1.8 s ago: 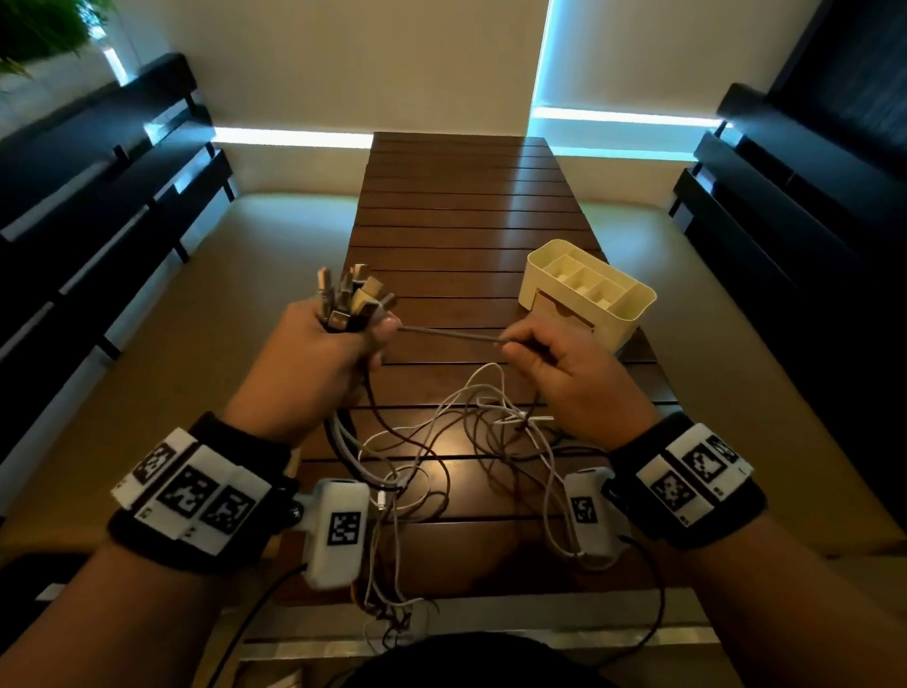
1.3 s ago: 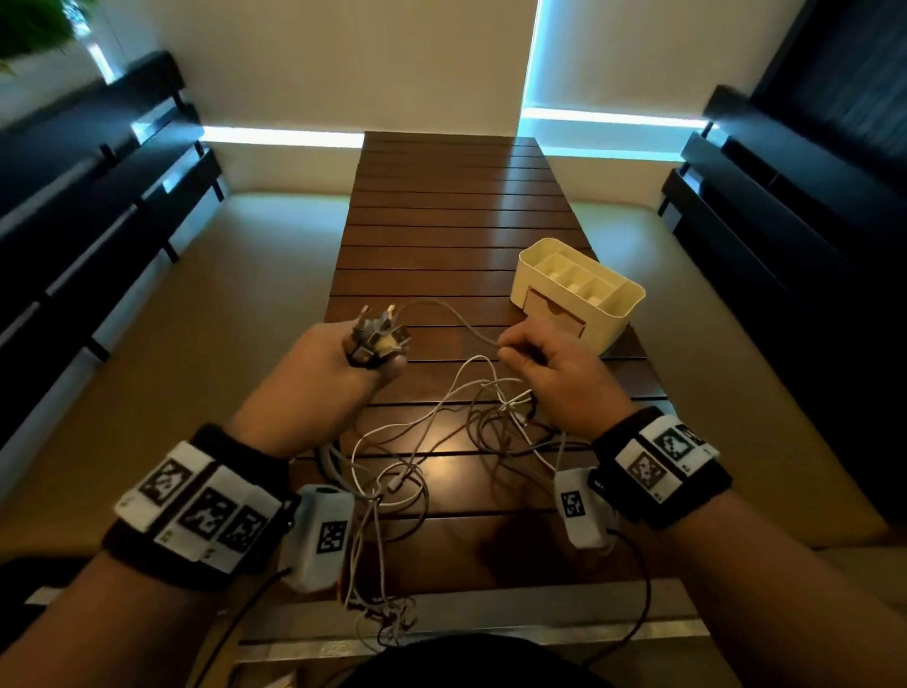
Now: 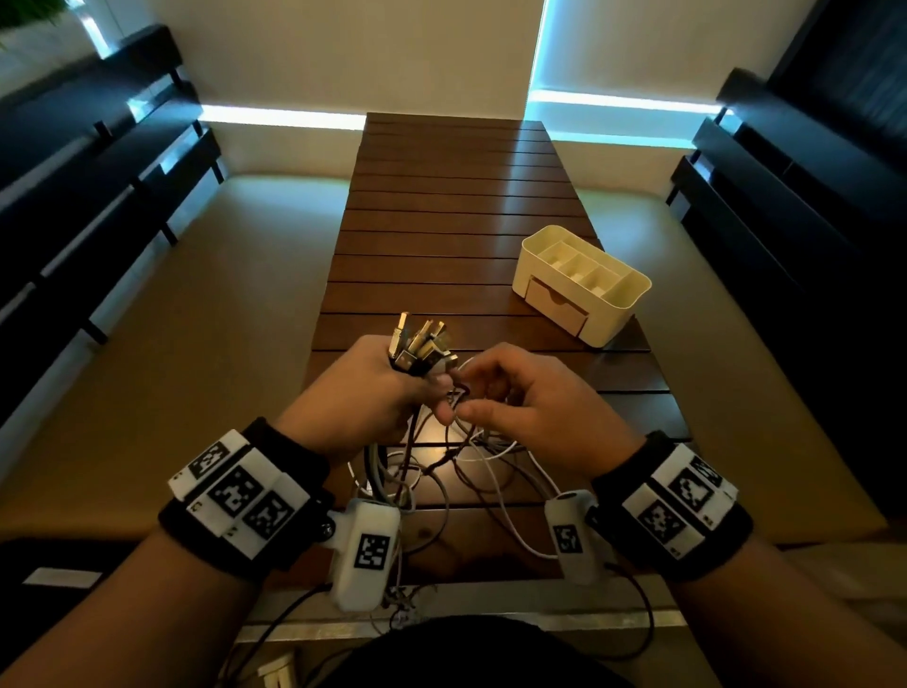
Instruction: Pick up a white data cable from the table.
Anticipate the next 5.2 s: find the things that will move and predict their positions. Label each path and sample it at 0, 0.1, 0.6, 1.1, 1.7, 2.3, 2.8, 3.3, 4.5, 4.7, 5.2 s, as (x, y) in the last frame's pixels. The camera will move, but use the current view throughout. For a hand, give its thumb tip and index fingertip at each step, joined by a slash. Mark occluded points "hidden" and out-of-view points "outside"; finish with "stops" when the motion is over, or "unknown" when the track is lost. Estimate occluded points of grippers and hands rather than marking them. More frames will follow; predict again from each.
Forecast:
bundle of USB cables: (415, 359) (425, 361) (399, 347) (395, 337) (340, 335) (317, 334) (337, 399) (341, 388) (370, 365) (366, 363) (412, 338)
black data cable: (486, 468) (486, 468) (486, 468) (486, 468) (486, 468) (486, 468) (486, 468) (486, 468) (500, 434) (506, 427) (486, 382)
white cable: (493, 454) (493, 454) (493, 454) (493, 454) (493, 454) (493, 454) (442, 431) (451, 425) (483, 420) stops
left hand: (445, 380)/(450, 388) (456, 388)/(455, 400) (433, 354)/(435, 362) (433, 338)/(441, 344) (387, 327)/(388, 336) (362, 328)/(364, 337) (374, 399)/(372, 417) (380, 383)/(380, 404) (408, 357)/(399, 383) (405, 352)/(402, 378) (464, 335)/(454, 350)
right hand: (461, 406)/(457, 381) (467, 410)/(464, 372) (495, 507)/(502, 507) (490, 514)/(510, 515) (434, 485)/(414, 500) (484, 479)/(469, 464) (496, 458)/(494, 449) (508, 429)/(511, 433) (550, 420)/(559, 432) (558, 398)/(559, 401) (474, 356)/(479, 353)

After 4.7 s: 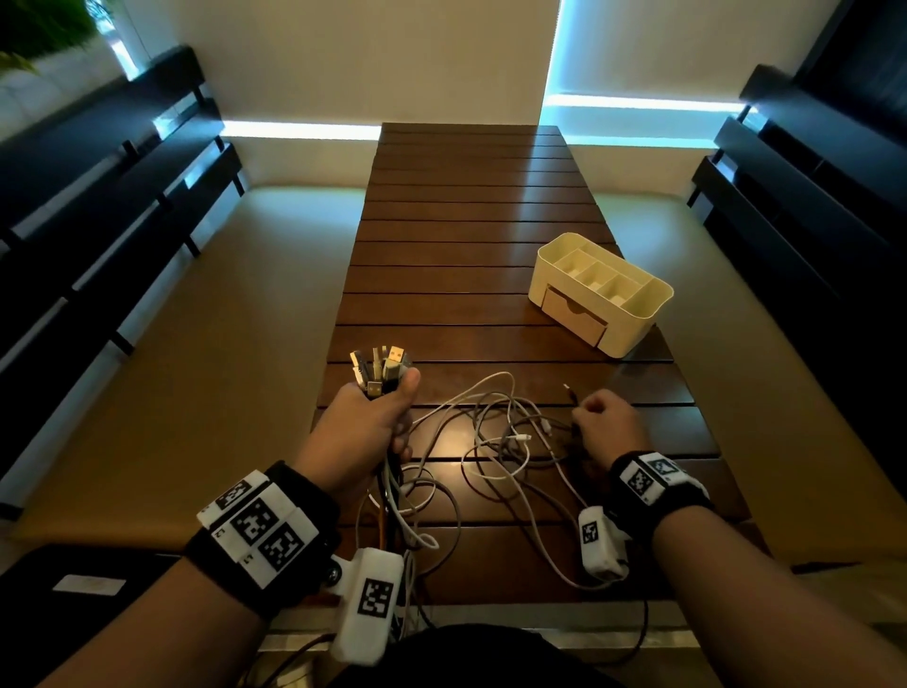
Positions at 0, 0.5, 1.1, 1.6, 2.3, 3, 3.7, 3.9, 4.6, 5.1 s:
bundle of USB cables: (378, 380) (424, 356) (432, 347) (343, 316) (387, 332) (393, 338) (398, 361) (397, 362) (373, 341) (355, 354)
black data cable: (522, 445) (495, 419) (477, 436) (470, 416) (475, 379) (456, 382) (473, 419) (463, 419) (461, 399) (458, 365)
white cable: (499, 443) (499, 443) (499, 443) (478, 429) (494, 437) (497, 446) (483, 468) (491, 461) (480, 476) (465, 428)
left hand: (417, 368)/(414, 395) (478, 353)/(468, 367) (477, 343)/(468, 374) (392, 297)/(377, 339) (425, 341)/(405, 355) (428, 344)/(421, 358) (427, 380)/(402, 392) (422, 376)/(406, 393) (404, 350)/(394, 364) (377, 368)/(370, 381)
right hand: (576, 411)/(577, 414) (488, 374)/(494, 371) (466, 396)/(460, 385) (485, 402)/(482, 411) (484, 366)/(481, 379) (482, 375)/(471, 369) (483, 393)/(490, 398) (491, 380)/(490, 387) (473, 403)/(475, 417) (504, 338)/(504, 339)

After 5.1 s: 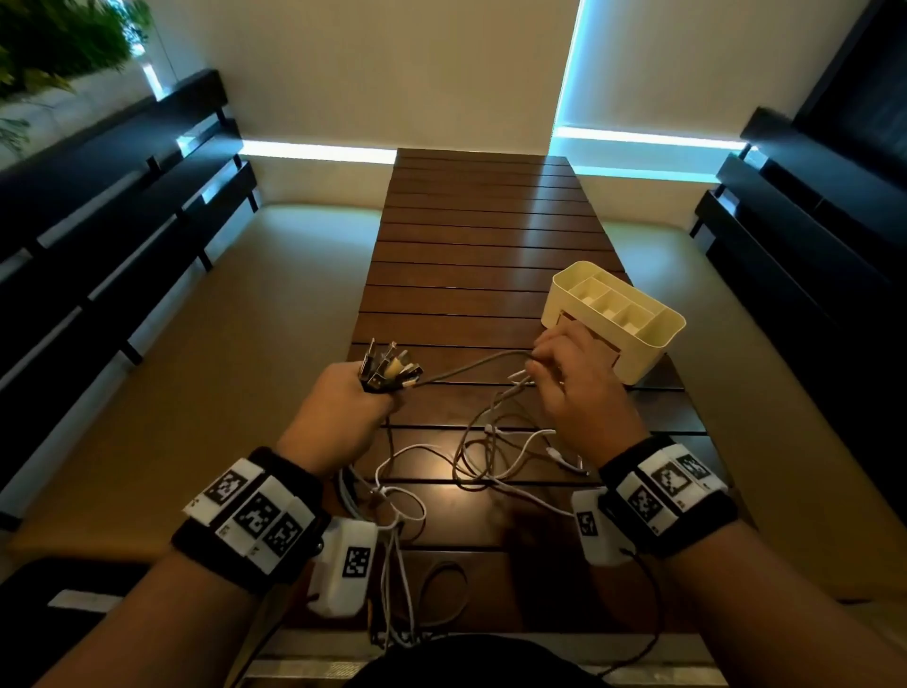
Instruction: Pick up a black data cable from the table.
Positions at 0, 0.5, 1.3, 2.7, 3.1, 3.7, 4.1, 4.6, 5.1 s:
bundle of USB cables: (385, 376) (465, 392) (389, 379) (459, 404) (382, 353) (437, 393) (354, 359) (424, 414) (490, 444)
black data cable: (489, 390) (472, 445) (456, 395) (489, 443) (476, 380) (474, 408) (461, 363) (490, 420) (499, 522)
white cable: (499, 454) (498, 491) stops
left hand: (407, 390)/(399, 403) (481, 403)/(466, 421) (409, 388)/(404, 400) (485, 418)/(458, 435) (414, 370)/(409, 372) (460, 406)/(443, 428) (385, 370)/(377, 389) (451, 438)/(442, 454) (512, 476)/(499, 487)
right hand: (529, 364)/(530, 366) (492, 395)/(487, 392) (518, 371)/(507, 373) (496, 389)/(494, 395) (515, 415)/(513, 434) (479, 388)/(476, 392) (547, 375)/(541, 387) (517, 444)/(524, 462) (518, 500)/(517, 470)

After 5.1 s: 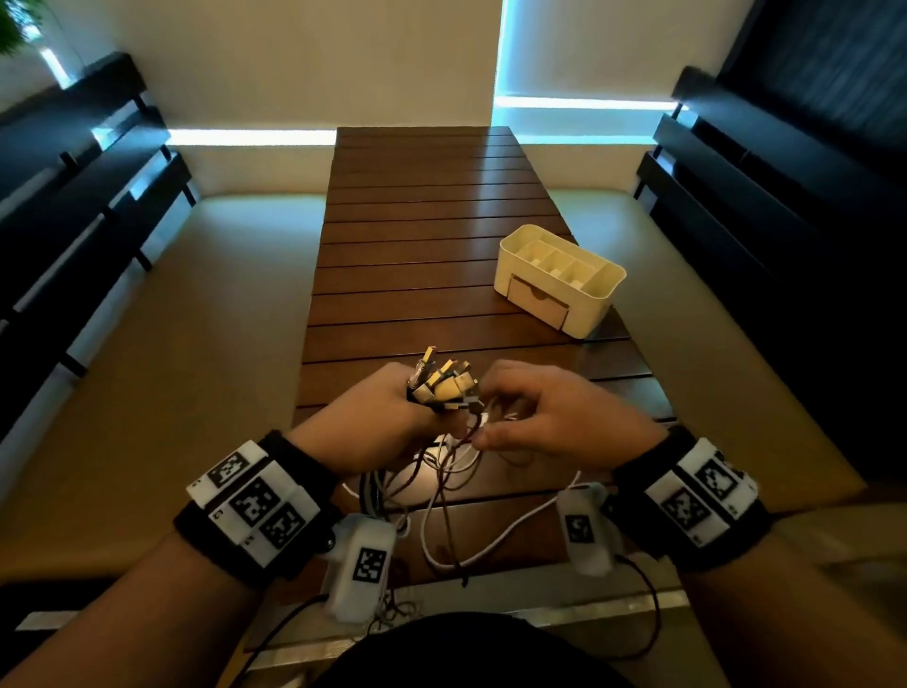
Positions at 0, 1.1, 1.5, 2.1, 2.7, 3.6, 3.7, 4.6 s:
bundle of USB cables: (439, 392) (337, 334) (328, 346) (324, 349) (324, 353) (339, 357) (344, 358) (332, 366)
black data cable: (453, 461) (414, 506) (395, 497) (404, 477) hidden hidden hidden hidden
white cable: (475, 475) (475, 475) (489, 438) (505, 424) (498, 419) (500, 426) (500, 426) (488, 430)
left hand: (463, 419)/(451, 430) (374, 332)/(388, 347) (363, 344)/(378, 360) (360, 346)/(375, 363) (357, 351)/(372, 366) (371, 356)/(386, 370) (375, 357)/(389, 371) (365, 365)/(380, 379)
right hand: (469, 439)/(467, 413) (460, 557)/(451, 534) (480, 555)/(476, 533) (529, 489)/(532, 474) (473, 443)/(465, 421) (556, 441)/(551, 412) (556, 450)/(550, 424) (512, 422)/(511, 428)

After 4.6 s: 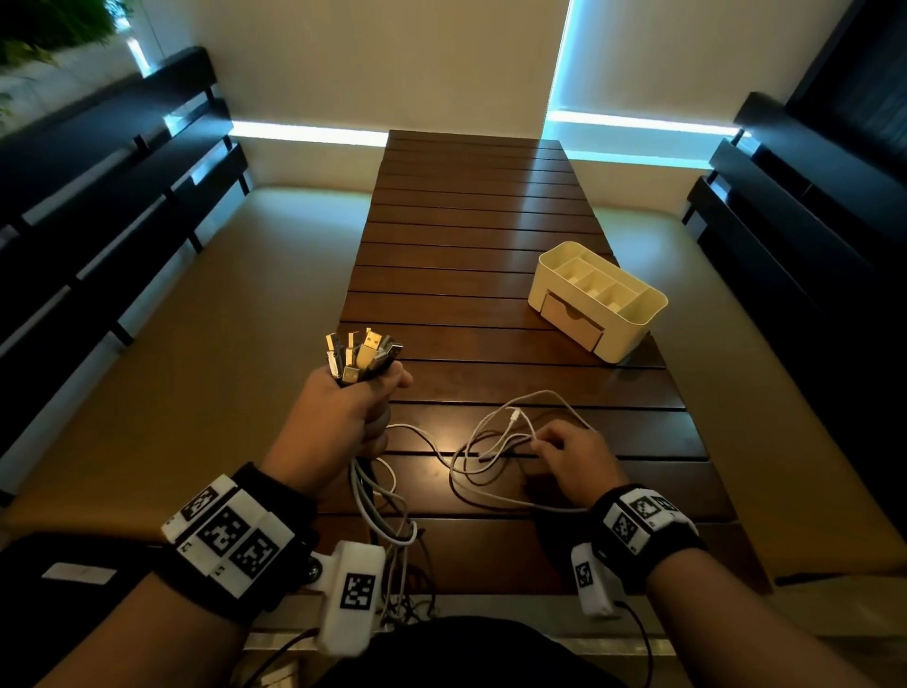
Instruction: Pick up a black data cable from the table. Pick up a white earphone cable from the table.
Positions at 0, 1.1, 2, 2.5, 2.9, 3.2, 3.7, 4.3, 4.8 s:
bundle of USB cables: (360, 366) (337, 362) (335, 358) (373, 351) (393, 352) (391, 355) (386, 353) (305, 333) (396, 379)
white cable: (507, 445) (556, 429) (559, 428) (571, 421) (588, 414) (585, 417) (582, 423) (558, 422) (563, 428)
left hand: (393, 368)/(405, 384) (371, 360)/(385, 377) (365, 356)/(380, 372) (406, 347)/(418, 364) (431, 343)/(436, 361) (428, 362)/(441, 367) (425, 346)/(418, 371) (349, 323)/(338, 349) (428, 387)/(418, 410)
right hand: (533, 441)/(531, 447) (512, 419)/(508, 415) (435, 456)/(449, 461) (464, 390)/(473, 386) (450, 379)/(448, 355) (444, 398)/(431, 378) (438, 408)/(422, 388) (469, 434)/(478, 455) (434, 401)/(428, 412)

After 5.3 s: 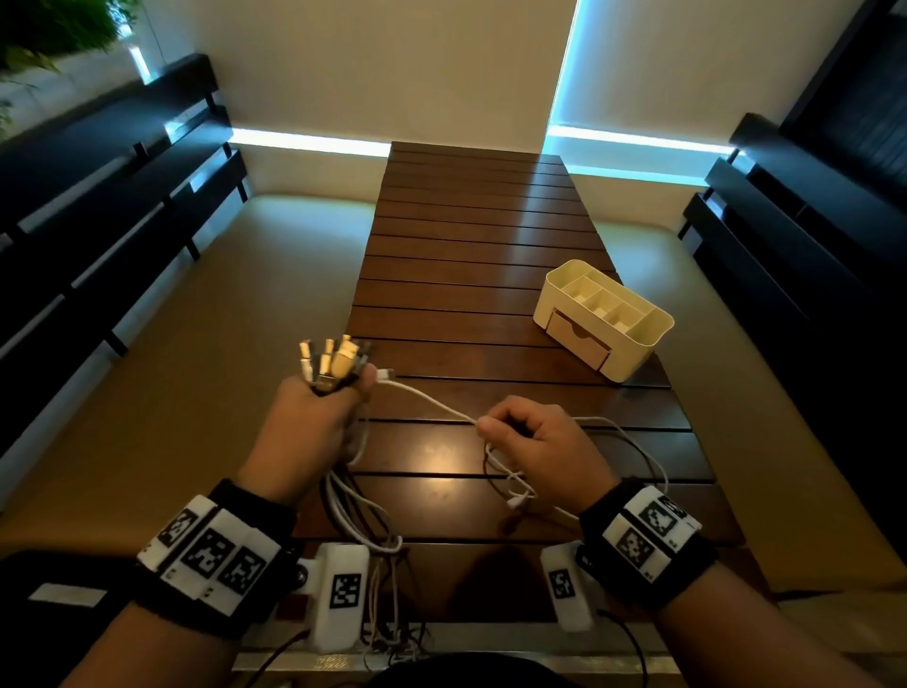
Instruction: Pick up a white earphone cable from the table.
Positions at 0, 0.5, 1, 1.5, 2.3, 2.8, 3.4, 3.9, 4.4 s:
bundle of USB cables: (333, 372) (326, 349) (411, 405) (379, 386) (362, 389) (389, 383) (429, 406) (389, 375) (342, 363)
white cable: (503, 451) (496, 425) (503, 452) (483, 455) (506, 448) (489, 447) (511, 480) (465, 428) (476, 413)
left hand: (373, 373)/(372, 395) (371, 340)/(380, 351) (442, 417)/(426, 436) (422, 385)/(407, 407) (391, 395)/(390, 412) (431, 399)/(418, 379) (459, 419)/(448, 436) (424, 382)/(417, 398) (387, 375)/(389, 399)
right hand: (483, 421)/(482, 437) (488, 413)/(490, 420) (482, 389)/(482, 396) (451, 407)/(451, 414) (500, 399)/(491, 411) (476, 432)/(479, 439) (467, 419)/(471, 427) (468, 409)/(466, 417) (503, 406)/(501, 423)

